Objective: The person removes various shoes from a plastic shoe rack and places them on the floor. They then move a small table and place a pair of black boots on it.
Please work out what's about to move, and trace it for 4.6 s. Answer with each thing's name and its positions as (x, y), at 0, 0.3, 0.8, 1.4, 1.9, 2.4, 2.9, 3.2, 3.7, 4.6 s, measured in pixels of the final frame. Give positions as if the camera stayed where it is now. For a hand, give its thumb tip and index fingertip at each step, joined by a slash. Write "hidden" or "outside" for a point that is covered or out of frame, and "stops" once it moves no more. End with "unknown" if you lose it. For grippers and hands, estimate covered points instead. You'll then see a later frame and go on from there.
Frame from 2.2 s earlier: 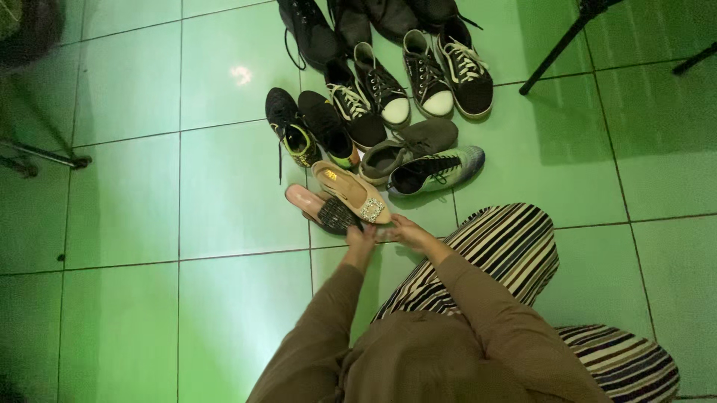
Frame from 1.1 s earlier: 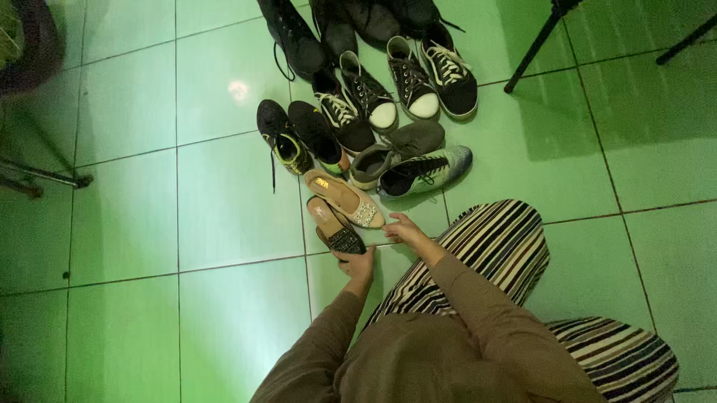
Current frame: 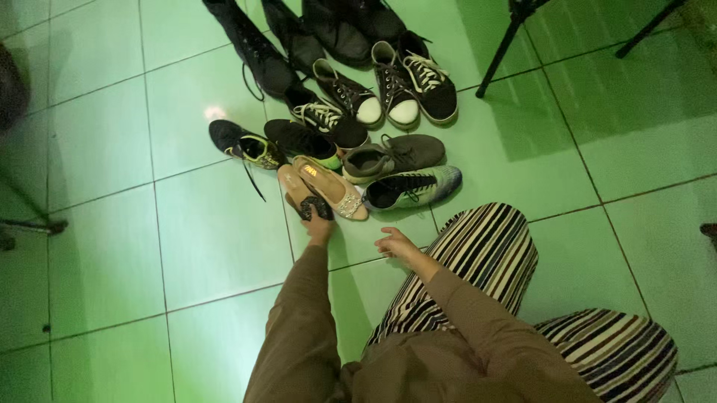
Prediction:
left hand: (338, 217)/(307, 198) (362, 218)/(312, 208) (369, 213)/(353, 224) (360, 196)/(353, 198) (440, 225)/(408, 199) (579, 245)/(592, 193) (697, 333)/outside (680, 328)/outside (701, 332)/outside outside
right hand: (376, 242)/(382, 230) (377, 239)/(384, 228) (383, 236)/(387, 224) (384, 233)/(389, 222) (457, 211)/(478, 187) (609, 277)/(666, 268) (705, 354)/outside outside outside outside

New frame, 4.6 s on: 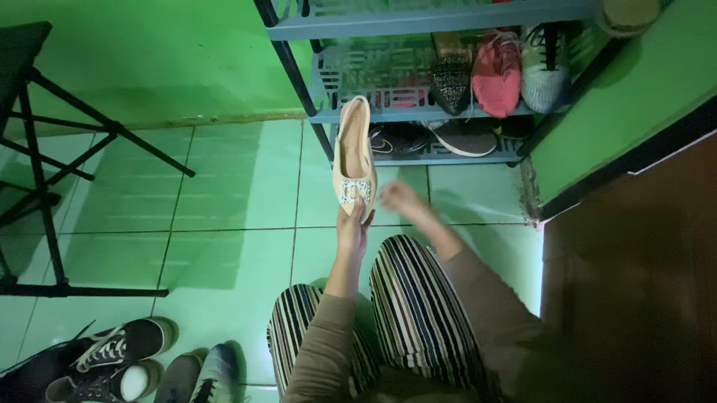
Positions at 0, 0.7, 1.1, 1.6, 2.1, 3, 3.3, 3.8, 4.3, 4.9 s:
beige jeweled slingback flat: (354, 157) (334, 198) (312, 211) (188, 284) outside outside outside outside outside outside
black woven mule: (450, 76) (446, 75) (399, 122) (229, 235) outside outside outside outside outside outside
left hand: (357, 202)/(354, 192) (330, 244)/(335, 230) (322, 253)/(322, 239) (239, 318)/(235, 307) outside outside outside outside outside outside
right hand: (387, 195)/(385, 196) (449, 90)/(449, 94) (413, 166)/(413, 163) (283, 267)/(277, 259) outside outside outside outside stops

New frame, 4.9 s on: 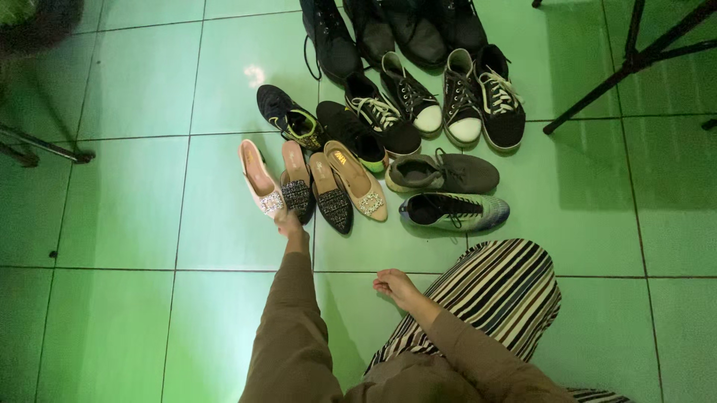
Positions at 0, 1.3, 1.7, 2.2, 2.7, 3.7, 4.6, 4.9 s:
beige jeweled slingback flat: (262, 181) (258, 167) stops
black woven mule: (296, 184) (290, 162) stops
left hand: (296, 205)/(281, 201) (362, 236)/(343, 244) (381, 217)/(354, 216) (433, 236)/(399, 224) (553, 279)/(545, 234) outside outside outside
right hand: (379, 273)/(375, 274) (391, 261)/(387, 264) (410, 255)/(406, 254) (452, 261)/(454, 249) (626, 342)/(693, 341) outside outside outside

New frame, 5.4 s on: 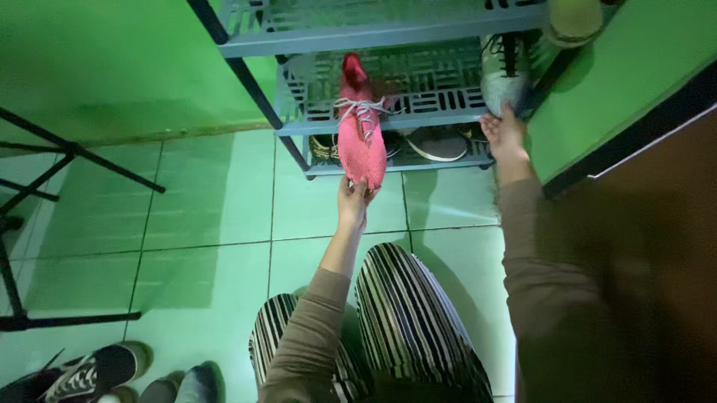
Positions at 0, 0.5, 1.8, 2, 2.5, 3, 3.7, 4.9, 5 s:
pink soccer shoe: (361, 124) (330, 157) outside outside outside outside outside outside outside
white and blue soccer shoe: (505, 74) (416, 112) outside outside outside outside outside outside outside
left hand: (363, 178)/(359, 169) (340, 214)/(336, 204) outside outside outside outside outside outside outside
right hand: (506, 99)/(495, 105) (437, 163)/(431, 165) outside outside outside outside outside outside outside

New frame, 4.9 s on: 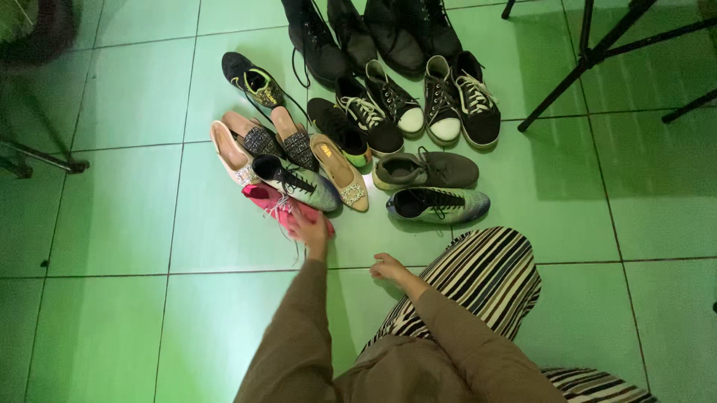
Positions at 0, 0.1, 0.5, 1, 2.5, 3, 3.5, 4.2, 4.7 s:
pink soccer shoe: hidden hidden hidden hidden outside outside outside (709, 316) (669, 297)
black and yellow soccer shoe: hidden hidden hidden outside outside outside outside (695, 353) (664, 330)
left hand: (323, 207)/(288, 203) (338, 222)/(305, 219) (385, 244)/(353, 230) (507, 233)/(488, 196) outside (689, 343)/outside (663, 333)/(687, 298) (638, 306)/(636, 294) (628, 312)/(614, 291)
right hand: (369, 268)/(374, 254) (371, 264)/(376, 251) (405, 244)/(412, 232) (598, 282)/(640, 278) outside outside outside (683, 336)/(666, 332) (614, 330)/(631, 344)

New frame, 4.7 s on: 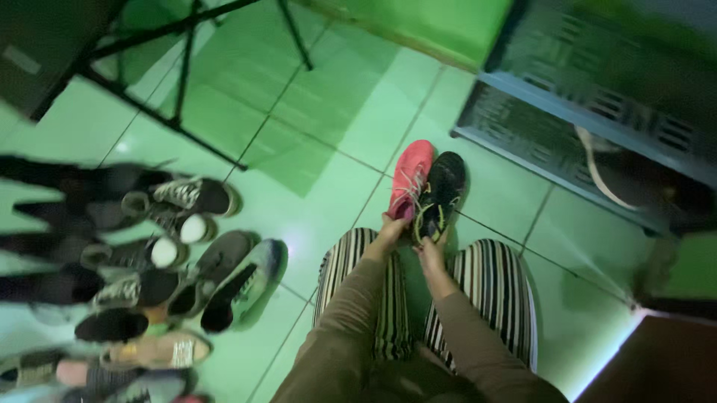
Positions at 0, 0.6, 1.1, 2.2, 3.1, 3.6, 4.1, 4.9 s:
pink soccer shoe: (410, 185) (287, 191) (175, 402) (237, 339) (235, 331) (229, 331) stops
black and yellow soccer shoe: (439, 198) (331, 176) (223, 336) (276, 312) (272, 306) (268, 309) (259, 305) (259, 305)
left hand: (410, 215)/(397, 206) (319, 248)/(299, 232) outside (249, 389)/(229, 367) (245, 375)/(232, 357) (240, 367)/(208, 394) (291, 300)/(243, 286) (452, 241)/(436, 199)
right hand: (418, 234)/(440, 224) (350, 240)/(359, 207) (262, 369)/(256, 328) (279, 365)/(285, 337) (274, 353)/(288, 320) (270, 349)/(280, 308) (354, 256)/(355, 237) (530, 227)/(541, 217)

